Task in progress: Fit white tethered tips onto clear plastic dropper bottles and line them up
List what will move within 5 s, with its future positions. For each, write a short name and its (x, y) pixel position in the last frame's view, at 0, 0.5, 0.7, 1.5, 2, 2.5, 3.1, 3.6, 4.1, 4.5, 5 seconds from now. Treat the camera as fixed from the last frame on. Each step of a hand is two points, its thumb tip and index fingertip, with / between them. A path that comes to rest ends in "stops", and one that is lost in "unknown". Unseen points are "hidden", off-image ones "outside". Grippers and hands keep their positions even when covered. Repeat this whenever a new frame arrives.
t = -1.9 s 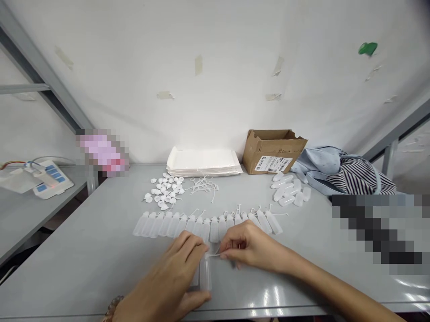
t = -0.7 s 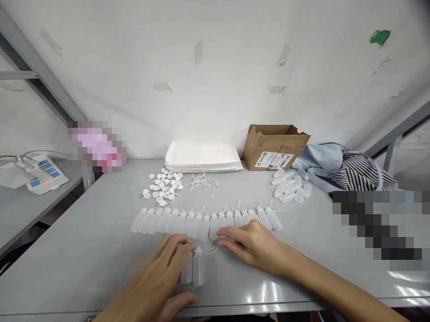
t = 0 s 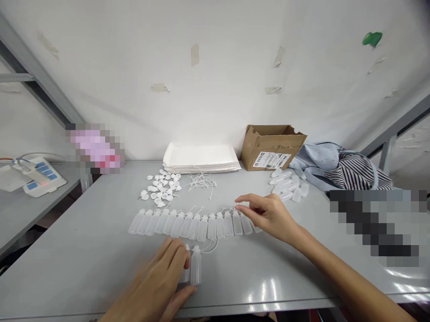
clear plastic dropper bottle: hidden hidden hidden (276, 177) (268, 173) (232, 200) (235, 203) (233, 212) (234, 216) (225, 229) (217, 257)
white tethered tip: hidden hidden hidden (209, 177) (204, 178) (218, 196) (224, 199) (225, 206) (231, 201) (225, 214) (218, 240)
left hand: (185, 282)/(186, 278) (203, 196)/(203, 200) (206, 184)/(209, 185) (208, 179)/(208, 179) (205, 177)/(207, 176) (220, 191)/(224, 198) (224, 196)/(226, 198) (230, 205)/(230, 213) (239, 231)/(235, 197) (227, 240)/(228, 219) (217, 277)/(213, 253)
right hand: (239, 207)/(235, 205) (274, 174)/(270, 175) (280, 174)/(274, 174) (281, 180)/(271, 177) (266, 175)/(261, 169) (237, 206)/(231, 196) (235, 211)/(229, 195) (231, 217)/(222, 202) (236, 208)/(226, 206) (233, 239)/(220, 219) (234, 237)/(234, 239)

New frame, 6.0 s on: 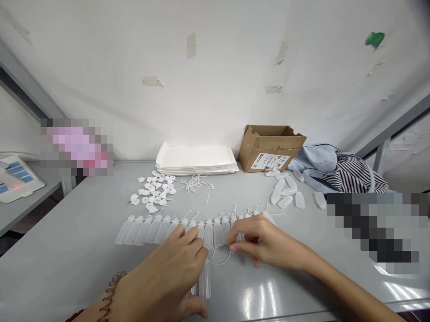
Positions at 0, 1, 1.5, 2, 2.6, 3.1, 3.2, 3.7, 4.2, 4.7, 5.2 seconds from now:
clear plastic dropper bottle: hidden (276, 193) (277, 192) (273, 192) (252, 193) (235, 215) (236, 215) (239, 216) (236, 223) (234, 222) (229, 232)
white tethered tip: hidden hidden hidden (206, 186) (213, 203) (225, 214) (226, 214) (228, 218) (224, 222) (227, 212) (227, 217)
left hand: (206, 317)/(198, 279) (204, 184)/(210, 184) (213, 184)/(215, 187) (209, 190)/(206, 189) (217, 210)/(214, 196) (228, 220)/(228, 214) (230, 222)/(229, 214) (231, 224)/(232, 218) (236, 232)/(229, 225) (239, 243)/(231, 202) (228, 237)/(233, 221)
right hand: (232, 248)/(232, 254) (292, 192)/(280, 187) (286, 181)/(275, 179) (281, 193)/(267, 194) (252, 197)/(247, 189) (236, 223)/(234, 212) (236, 223)/(234, 212) (242, 218)/(237, 210) (236, 227)/(236, 218) (234, 231)/(236, 212) (226, 239)/(228, 215)

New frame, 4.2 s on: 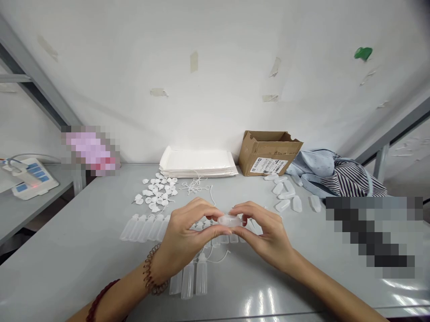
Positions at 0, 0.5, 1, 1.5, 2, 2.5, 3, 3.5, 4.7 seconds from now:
clear plastic dropper bottle: (231, 221) (229, 221) (225, 230) (229, 240) (222, 282) (214, 277) (218, 276) stops
white tethered tip: (220, 220) (223, 211) (224, 216) (225, 222) (220, 263) (216, 259) stops
left hand: (231, 229)/(224, 222) (233, 240)/(227, 202) (224, 235)/(229, 220) (229, 255)/(230, 228) (219, 309)/(210, 278) (210, 294)/(206, 276) (214, 228)/(207, 234) (216, 185)/(212, 186) (218, 202)/(220, 209)
right hand: (231, 225)/(231, 216) (229, 228)/(231, 212) (222, 236)/(224, 215) (229, 226)/(231, 229) (232, 261)/(226, 277) (228, 263)/(217, 269) (231, 243)/(222, 252) (278, 184)/(274, 184) (271, 193)/(266, 183)

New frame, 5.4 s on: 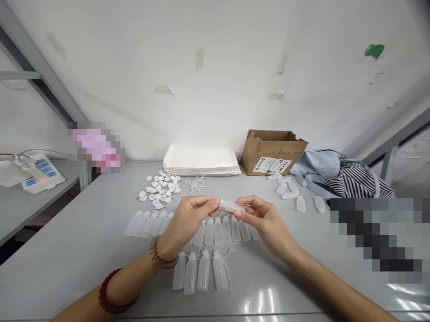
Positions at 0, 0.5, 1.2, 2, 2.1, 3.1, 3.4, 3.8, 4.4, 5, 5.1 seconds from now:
clear plastic dropper bottle: (232, 207) (233, 212) (234, 210) (234, 219) (234, 219) (234, 227) (236, 227) (239, 233) (238, 234) (234, 274) (232, 274)
white tethered tip: (220, 203) (223, 205) (226, 202) (230, 211) (231, 210) (231, 212) (232, 211) (236, 216) (237, 217) (233, 254) (231, 254)
left hand: (221, 198)/(218, 216) (225, 205)/(229, 210) (210, 191)/(227, 202) (239, 232)/(241, 207) (238, 230)/(240, 204) (232, 235)/(238, 209) (234, 236)/(241, 205) (234, 238)/(244, 210) (233, 240)/(242, 218) (229, 289)/(237, 259) (228, 291)/(235, 262)
right hand: (235, 212)/(237, 206) (234, 216)/(238, 210) (242, 205)/(235, 209) (239, 211)/(229, 208) (239, 211)/(229, 208) (242, 213)/(245, 216) (244, 211)/(248, 216) (242, 213)/(245, 217) (246, 222)/(247, 221) (257, 253)/(253, 262) (255, 252)/(250, 261)

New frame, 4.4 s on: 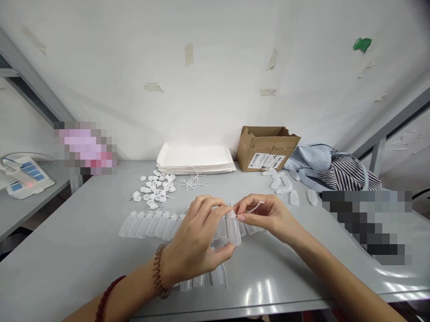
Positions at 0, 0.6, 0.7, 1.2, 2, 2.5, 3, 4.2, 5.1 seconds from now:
clear plastic dropper bottle: (233, 230) (231, 269) (229, 269) (222, 269) stops
white tethered tip: (232, 213) (229, 249) (227, 250) (222, 251) stops
clear plastic dropper bottle: hidden hidden hidden hidden hidden hidden hidden (240, 204) (230, 218)
white tethered tip: hidden hidden hidden hidden hidden hidden hidden (214, 198) (225, 210)
left hand: (228, 236)/(235, 214) (225, 283)/(232, 254) (224, 285)/(230, 257) (218, 284)/(222, 261) (218, 293)/(221, 263) (180, 183)/(185, 182) (182, 180)/(184, 185) (212, 197)/(218, 200) (223, 210)/(233, 206)
right hand: (239, 218)/(240, 217) (251, 247)/(247, 256) (250, 246)/(245, 255) (243, 250)/(239, 259) (237, 248)/(235, 254) (280, 178)/(276, 177) (288, 179)/(282, 178) (241, 208)/(236, 201) (227, 221)/(227, 212)

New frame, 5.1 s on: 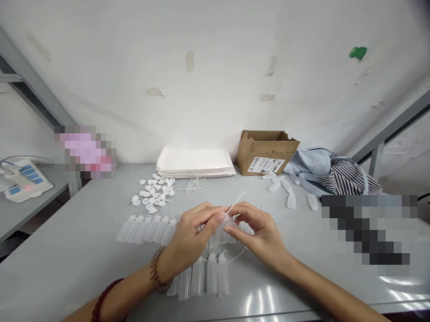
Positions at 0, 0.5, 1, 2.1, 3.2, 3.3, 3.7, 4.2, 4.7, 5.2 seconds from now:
clear plastic dropper bottle: (230, 224) (230, 221) (232, 230) (231, 278) stops
white tethered tip: (225, 216) (226, 211) (227, 215) (233, 260) stops
clear plastic dropper bottle: hidden hidden hidden hidden (275, 187) (275, 187) (275, 187) (271, 188) (247, 193) (228, 214)
white tethered tip: hidden hidden hidden hidden hidden hidden hidden hidden (203, 187) (219, 214)
left hand: (222, 215)/(233, 211) (230, 234)/(230, 201) (230, 240)/(234, 213) (232, 296)/(226, 271) (200, 205)/(201, 206) (190, 195)/(192, 195) (200, 189)/(203, 189) (207, 187)/(205, 195) (203, 191)/(203, 196) (217, 212)/(219, 217)
right hand: (227, 227)/(226, 218) (228, 227)/(235, 212) (235, 219)/(238, 207) (265, 266)/(267, 263) (281, 179)/(279, 182) (284, 179)/(281, 179) (282, 183)/(275, 179) (278, 190)/(267, 187) (249, 199)/(257, 201) (231, 223)/(241, 224)

